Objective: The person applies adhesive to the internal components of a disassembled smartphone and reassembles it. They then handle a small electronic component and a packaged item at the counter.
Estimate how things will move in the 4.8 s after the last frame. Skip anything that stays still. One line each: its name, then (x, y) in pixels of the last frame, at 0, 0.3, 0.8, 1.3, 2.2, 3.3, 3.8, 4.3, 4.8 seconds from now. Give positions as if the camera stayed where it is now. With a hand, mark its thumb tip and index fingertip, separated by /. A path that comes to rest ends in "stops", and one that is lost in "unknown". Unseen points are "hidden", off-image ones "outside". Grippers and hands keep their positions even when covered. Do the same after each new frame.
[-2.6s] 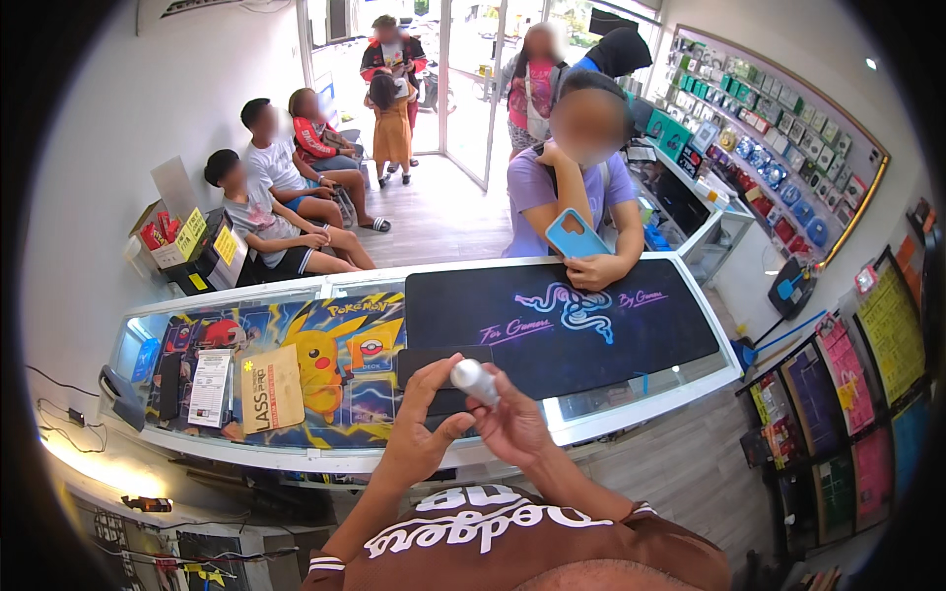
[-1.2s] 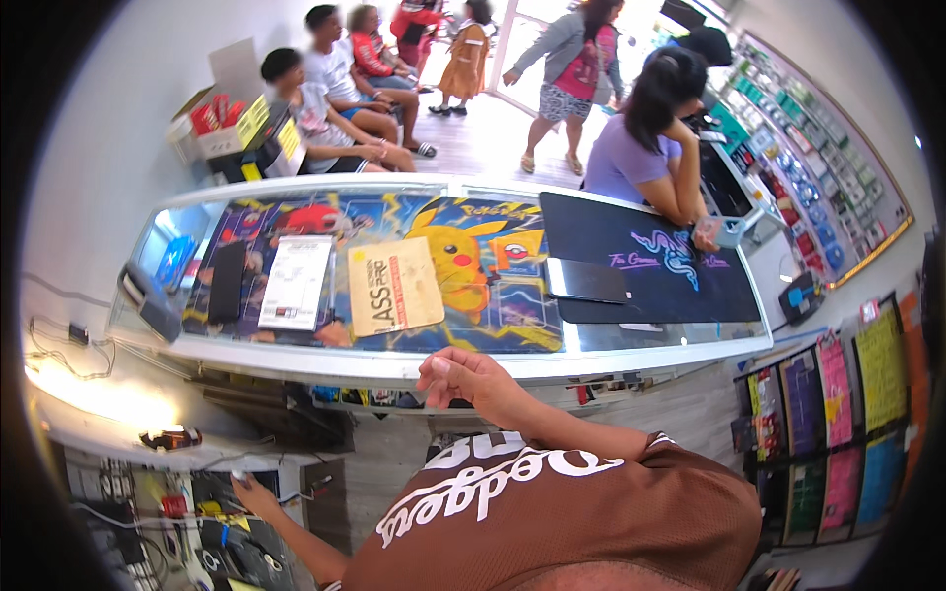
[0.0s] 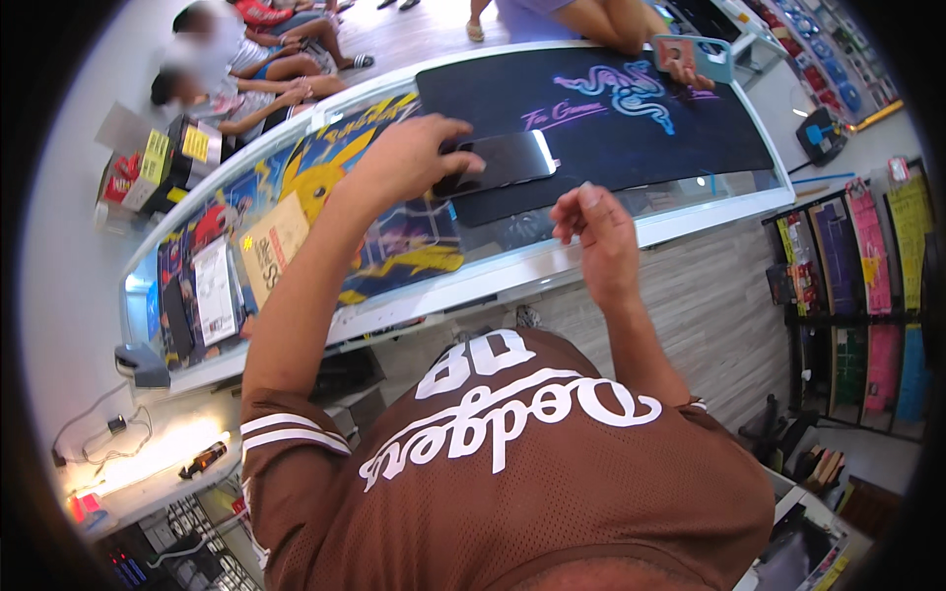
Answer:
black smartphone: (497, 161) (497, 166) (510, 132) (649, 236) (811, 247) (797, 75) (750, 34) (722, 22) (707, 8)
left hand: (475, 169)/(459, 136) (478, 187)/(463, 144) (502, 153)/(484, 159) (658, 267)/(653, 239) (791, 182)/(783, 199) (759, 33)/(754, 35) outside (685, 5)/(688, 4) (683, 11)/(692, 11)
right hand: (588, 190)/(561, 202) (589, 201)/(564, 212) (517, 199)/(516, 165) (643, 286)/(639, 255) (813, 250)/(809, 246) (800, 77)/(798, 76) (754, 35)/(752, 36) (722, 16)/(725, 20) (705, 2)/(710, 7)

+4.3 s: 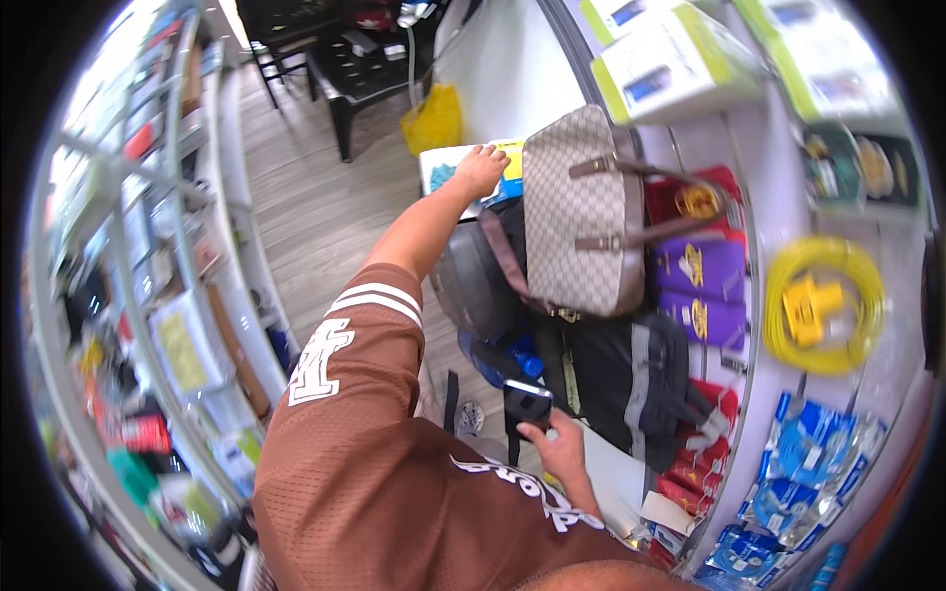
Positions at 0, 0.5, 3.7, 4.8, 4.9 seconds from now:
black smartphone: (526, 408) (484, 367) hidden hidden hidden
left hand: (491, 179)/(507, 165) (493, 173)/(526, 166) unknown
right hand: (521, 428)/(534, 423) (476, 380)/(493, 387) unknown

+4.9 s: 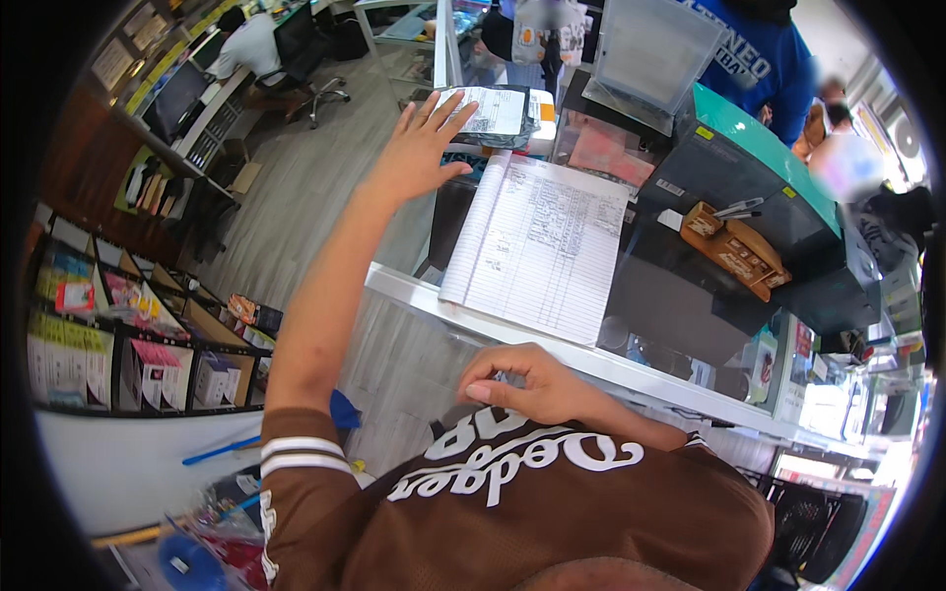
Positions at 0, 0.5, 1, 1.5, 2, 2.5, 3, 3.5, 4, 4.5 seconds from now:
black parcel with white label: (486, 112) (428, 98) (436, 149) (417, 156) (445, 203) (464, 210) (566, 208) (455, 149) (287, 163) (208, 148)
white parcel with orange tape: (540, 118) (540, 118) (540, 118) (540, 118) (540, 118) (540, 118) (518, 126) (437, 97) (298, 128) (201, 160)
left hand: (454, 144)/(474, 105) (399, 113)/(419, 115) (396, 139)/(399, 121) (395, 156)/(419, 150) (430, 188)/(442, 183) (451, 192)/(465, 188) (491, 164)/(497, 88) (393, 205)/(359, 111) (273, 164)/(285, 154) (211, 174)/(220, 171)
right hand: (473, 392)/(468, 394) (490, 194)/(499, 185) (450, 160)/(470, 151) (448, 191)/(482, 147) (453, 223)/(477, 218) (466, 220)/(483, 220) (570, 219)/(580, 202) (447, 151)/(476, 132) (281, 167)/(312, 129) (187, 68)/(179, 99)

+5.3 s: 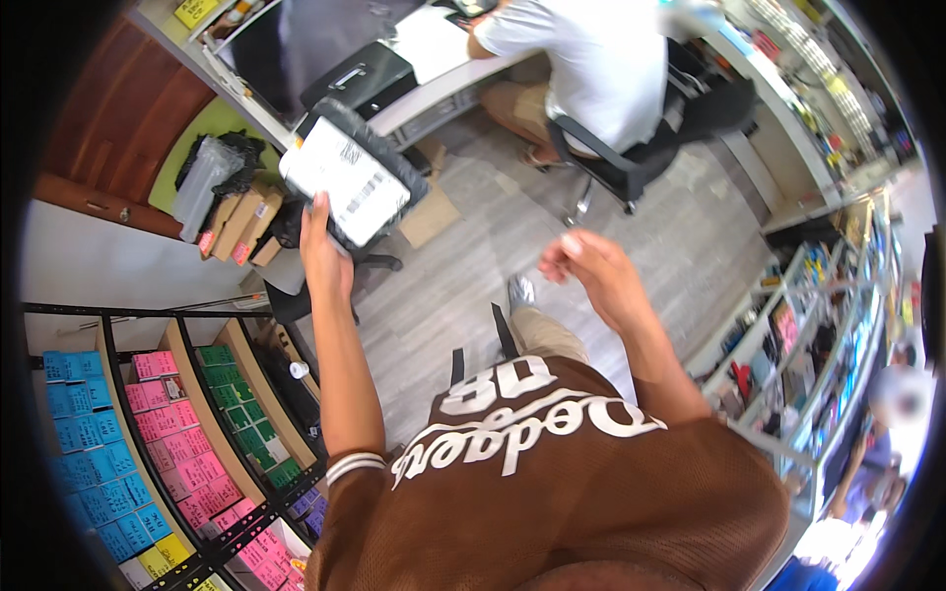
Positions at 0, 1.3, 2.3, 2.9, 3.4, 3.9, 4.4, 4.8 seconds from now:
black parcel with white label: (353, 174) (357, 71) stops
white parcel with orange tape: (294, 157) (386, 78) stops
purple banknotes: hidden hidden hidden (483, 92) (477, 93) (489, 121) (470, 192) (472, 181)
left hand: (318, 195)/(327, 184) (442, 74)/(443, 53) (443, 79)/(440, 55) (451, 95)/(455, 77) (481, 96)/(471, 97) (480, 138)/(482, 134) (475, 89)/(466, 89) (474, 88)/(468, 92)
right hand: (568, 240)/(548, 258) (455, 121)/(448, 122) (476, 81)/(487, 86) (487, 104)/(503, 106) (443, 167)/(444, 167) (490, 114)/(474, 116) (467, 188)/(458, 191) (475, 178)/(467, 182)

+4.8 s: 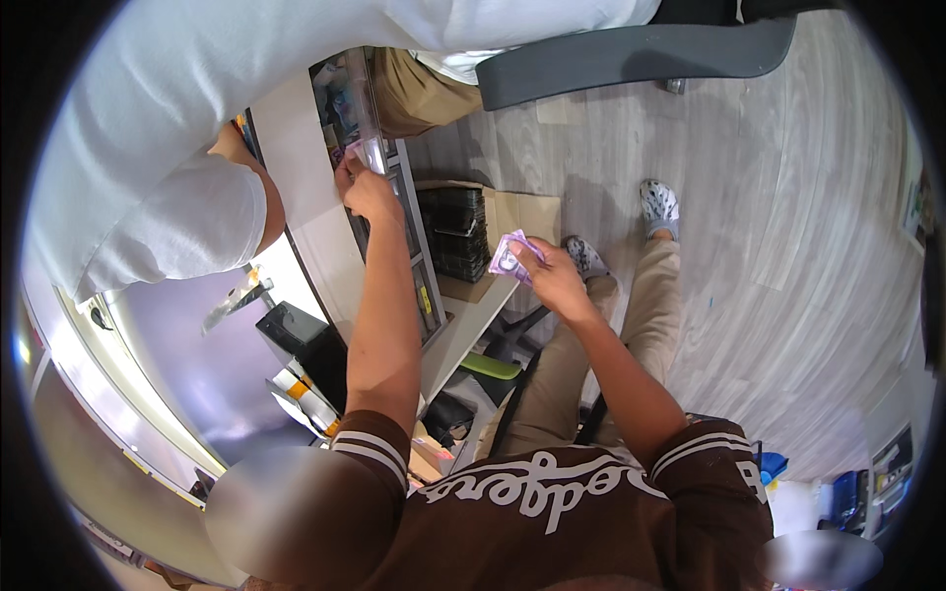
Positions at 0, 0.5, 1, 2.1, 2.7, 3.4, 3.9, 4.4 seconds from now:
purple banknotes: (514, 256) (470, 256) (495, 287) (528, 329) (533, 328) (533, 327) (535, 331) (534, 321)
left hand: (349, 151)/(357, 153) (372, 215)/(384, 207) (345, 127)/(343, 126) (329, 115)/(321, 103) (330, 113)/(326, 111) (321, 105)/(317, 100) (295, 107)/(292, 107) (322, 132)/(307, 129)
right hand: (513, 245)/(511, 245) (460, 244)/(461, 232) (495, 283)/(500, 283) (529, 328)/(535, 327) (535, 325)/(541, 324) (536, 325)/(542, 324) (536, 331)/(543, 330) (537, 322)/(540, 313)

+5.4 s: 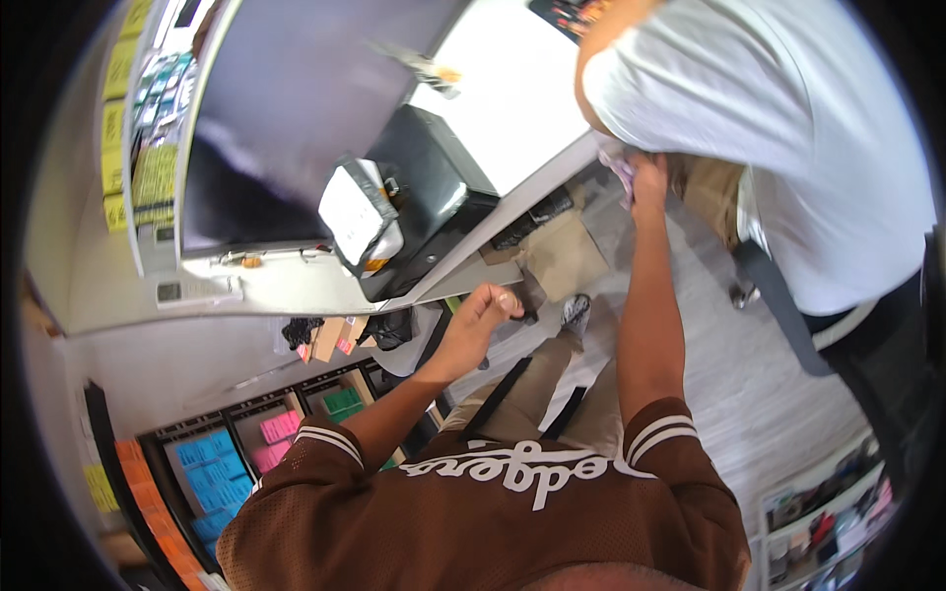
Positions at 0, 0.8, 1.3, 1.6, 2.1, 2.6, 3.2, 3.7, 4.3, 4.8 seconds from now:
purple banknotes: (619, 170) (638, 377) outside outside outside outside hidden hidden hidden hidden
left hand: (509, 299)/(512, 308) (605, 323)/(614, 346) outside outside outside outside unknown
right hand: (629, 151)/(640, 139) (649, 382)/(654, 370) outside outside outside outside outside unknown

